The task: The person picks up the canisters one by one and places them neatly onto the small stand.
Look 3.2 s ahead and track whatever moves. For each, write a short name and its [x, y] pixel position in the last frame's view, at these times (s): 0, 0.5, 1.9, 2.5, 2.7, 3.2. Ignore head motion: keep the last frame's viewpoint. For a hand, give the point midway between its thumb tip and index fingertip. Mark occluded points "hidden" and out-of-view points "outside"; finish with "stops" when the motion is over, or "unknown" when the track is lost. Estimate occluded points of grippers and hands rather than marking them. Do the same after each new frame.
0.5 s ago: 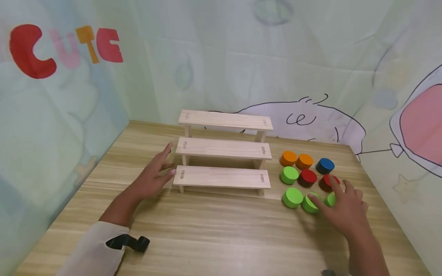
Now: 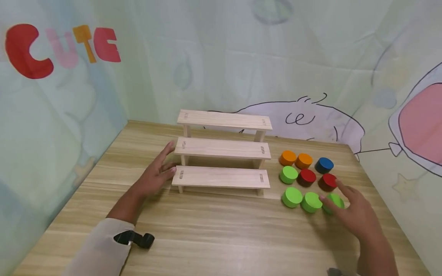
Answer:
green round canister: [334, 203] [333, 204] [337, 202] [340, 184] [331, 172] [295, 129]
right hand: [319, 185] [320, 196] [324, 200] [326, 183] [318, 170] [286, 130]

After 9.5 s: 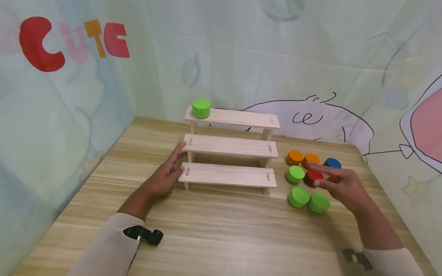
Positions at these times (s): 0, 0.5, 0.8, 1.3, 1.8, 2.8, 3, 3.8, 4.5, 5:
green round canister: [318, 202] [318, 202] [318, 202] [318, 202] [318, 202] [319, 202] [319, 201] [322, 199] [329, 184] [335, 170]
right hand: [301, 173] [308, 183] [309, 186] [310, 193] [310, 197] [309, 201] [309, 201] [313, 196] [321, 183] [327, 173]

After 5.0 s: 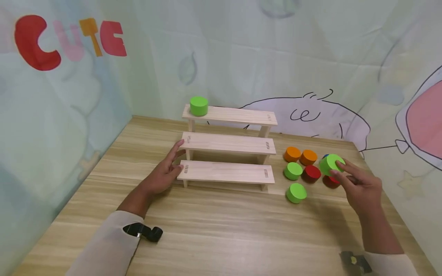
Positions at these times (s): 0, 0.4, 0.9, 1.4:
green round canister: [331, 166] [327, 152] [310, 137] [284, 116]
right hand: [324, 169] [320, 156] [301, 139] [280, 118]

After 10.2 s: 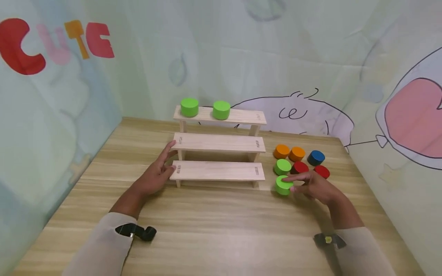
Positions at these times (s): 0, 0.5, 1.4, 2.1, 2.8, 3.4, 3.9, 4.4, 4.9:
green round canister: [284, 185] [282, 169] [265, 117] [252, 110] stops
right hand: [276, 184] [275, 167] [259, 115] [244, 108] [243, 110] [251, 112] [261, 119] [273, 130] [273, 153]

